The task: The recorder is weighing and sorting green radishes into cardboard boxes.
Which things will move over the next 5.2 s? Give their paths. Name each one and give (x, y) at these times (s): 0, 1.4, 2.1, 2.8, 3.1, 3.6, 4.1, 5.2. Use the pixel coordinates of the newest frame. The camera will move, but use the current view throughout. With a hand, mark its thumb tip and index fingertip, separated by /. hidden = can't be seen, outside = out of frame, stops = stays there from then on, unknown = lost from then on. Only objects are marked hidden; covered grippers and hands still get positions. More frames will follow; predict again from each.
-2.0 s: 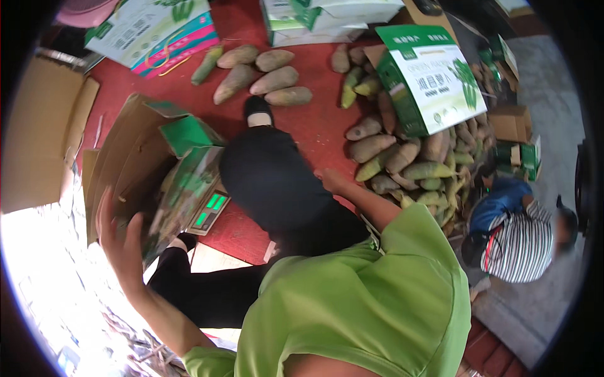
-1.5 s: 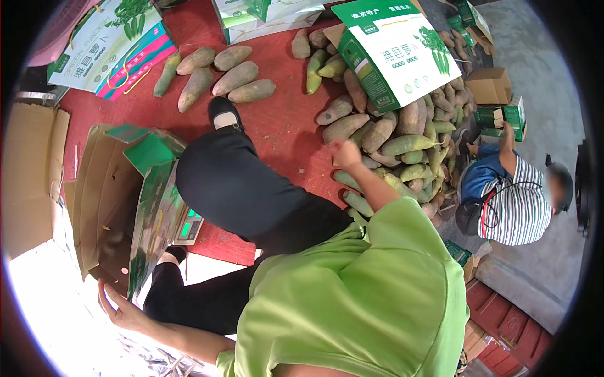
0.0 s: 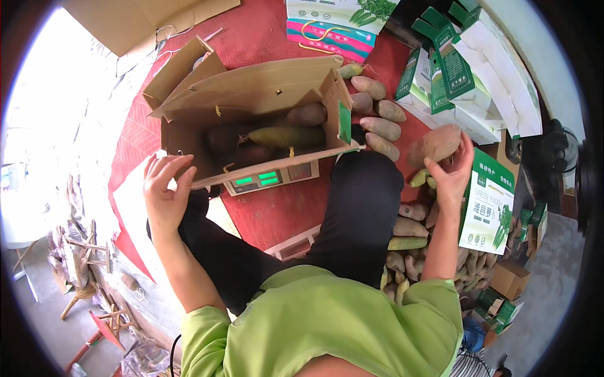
green radish: hidden hidden hidden hidden hidden (420, 186) (281, 49) (280, 127)
left hand: (191, 169)/(187, 159) (173, 156)/(172, 149) (158, 148)/(159, 141) (149, 148)/(150, 141) (153, 149)/(155, 144) (162, 150)/(162, 144) stops
right hand: (426, 162)/(459, 135) (429, 176)/(433, 164) (374, 246)/(377, 242) (429, 270)/(430, 264) (423, 269)/(426, 258) (413, 203)/(428, 186) (305, 99)/(302, 26) (400, 173)/(402, 166)

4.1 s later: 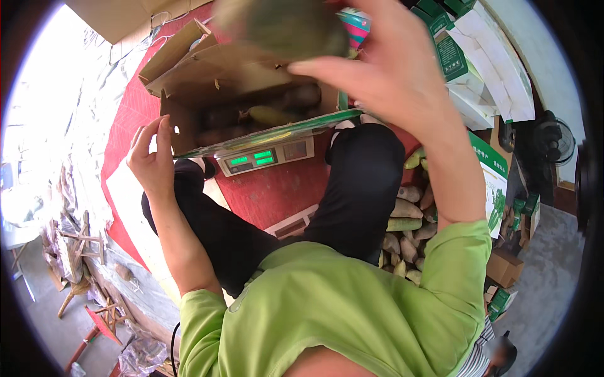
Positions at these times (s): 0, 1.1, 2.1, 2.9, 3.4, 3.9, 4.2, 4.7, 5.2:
green and white cardboard radish box: (250, 104) (250, 104) (254, 101) (239, 92) (128, 102) (115, 247) (184, 296) (187, 287) hidden
green radish: (283, 24) (277, 103) (277, 103) (277, 103) hidden hidden hidden hidden hidden
left hand: (164, 121)/(163, 117) (163, 119)/(163, 115) (172, 128)/(167, 124) (190, 142)/(188, 142) (91, 183)/(90, 182) (108, 297)/(107, 297) (143, 315)/(142, 312) (125, 273)/(128, 277) (214, 134)/(226, 114)
right hand: (313, 55)/outside (394, 152)/(396, 146) (335, 53)/(342, 28) (299, 35)/(303, 31) (133, 20)/(132, 25) (108, 206)/(107, 198) (153, 248)/(153, 245) (150, 179)/(154, 173) (336, 72)/(344, 73)

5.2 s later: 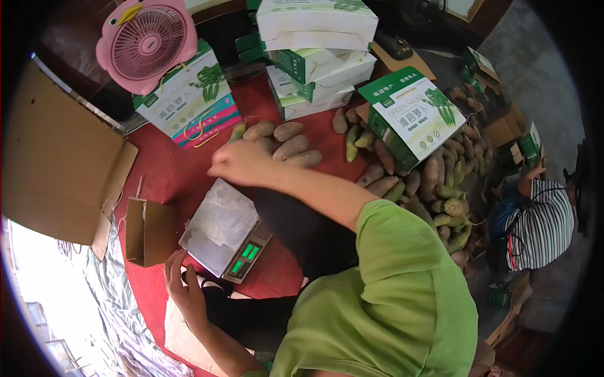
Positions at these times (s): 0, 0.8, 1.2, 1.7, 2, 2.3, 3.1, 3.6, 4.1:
left hand: (186, 270)/(183, 255) (220, 248)/(217, 239) (226, 246)/(223, 237) (231, 247)/(226, 237) (223, 246)/(217, 235) (217, 245)/(213, 235) (215, 246)/(210, 234) (216, 246)/(210, 234) (229, 251)/(224, 241)
right hand: (213, 180)/(221, 172) (344, 146)/(346, 145) (314, 128)/(317, 124) (195, 66)/(198, 59) (154, 51)/(154, 36) (151, 51)/(150, 36) (151, 50)/(154, 34) (149, 51)/(155, 35) (220, 99)/(222, 91)

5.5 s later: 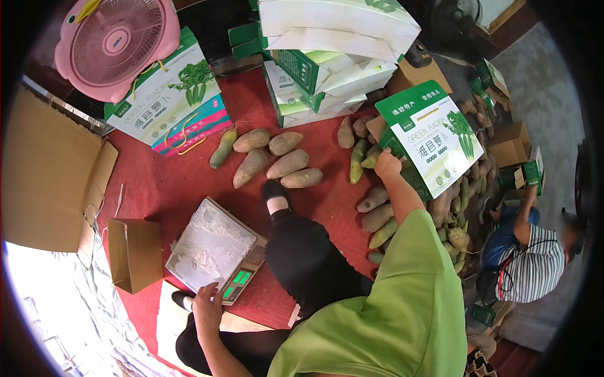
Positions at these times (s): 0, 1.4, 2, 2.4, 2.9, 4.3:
green and white cardboard radish box: (429, 141) (181, 214) (142, 306) (168, 291) (180, 276) (172, 300)
left hand: (219, 296)/(215, 287) (199, 309)/(173, 296) (169, 329)/(166, 326) (176, 320)/(174, 317) (179, 324)/(176, 318) (188, 327)/(187, 326)
right hand: (379, 159)/(387, 148) (299, 151)/(298, 159) (182, 191)/(193, 205) (242, 190)/(241, 186) (342, 234)/(341, 223) (204, 239)/(176, 174)

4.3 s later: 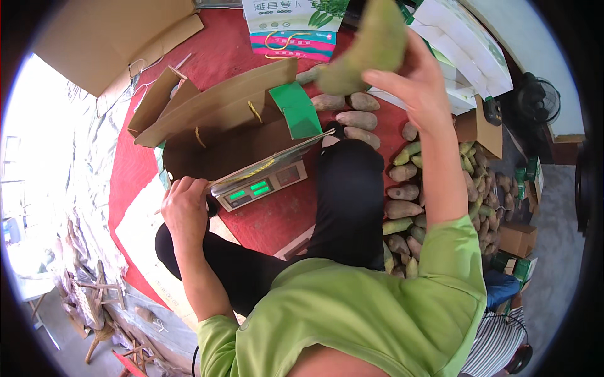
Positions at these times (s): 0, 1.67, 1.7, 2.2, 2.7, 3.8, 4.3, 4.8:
green and white cardboard radish box: (236, 132) (244, 129) (246, 129) (250, 129) (241, 130) (243, 134) (241, 144) (250, 135)
green radish: hidden (437, 223) (437, 223) (444, 228) (435, 222) (315, 72) hidden hidden
left hand: (205, 186)/(205, 184) (195, 184)/(189, 180) (197, 182)/(191, 178) (192, 181)/(187, 174) (195, 185)/(193, 181) (207, 191)/(209, 187) (203, 192)/(204, 187) (202, 184)/(197, 180)
right hand: (366, 79)/(370, 31) (370, 211)/(372, 207) (375, 210)/(378, 207) (440, 221)/(442, 224) (438, 216)/(436, 221) (315, 113)/(316, 55) (254, 133)/(244, 99) (380, 201)/(382, 197)

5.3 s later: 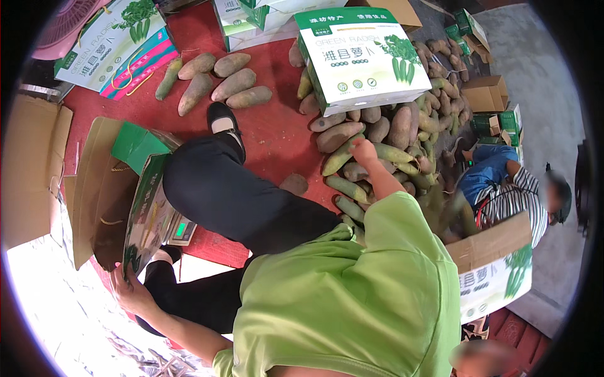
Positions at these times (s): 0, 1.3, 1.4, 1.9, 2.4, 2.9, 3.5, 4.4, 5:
green and white cardboard radish box: (126, 196) (122, 205) (118, 206) (117, 229) (127, 214) (127, 203) (125, 201) (117, 210) (114, 223)
green radish: hidden (317, 126) (291, 102) (80, 223) hidden hidden hidden hidden hidden
long green radish: hidden hidden hidden hidden hidden hidden hidden (305, 140) (50, 190)
left hand: (125, 267)/(120, 266) (135, 271)/(132, 267) (135, 268)/(132, 266) (135, 267)/(133, 266) (133, 267)/(130, 266) (129, 267)/(125, 264) (128, 269)/(126, 266) (137, 269)/(132, 266) (138, 267)/(134, 265)
right hand: (349, 148)/(353, 142) (330, 133)/(331, 110) (300, 105)/(298, 70) (89, 234)/(61, 209) (118, 175)/(110, 156) (317, 156)/(318, 153) (332, 189)/(338, 171) (305, 154)/(302, 137) (65, 194)/(20, 157)

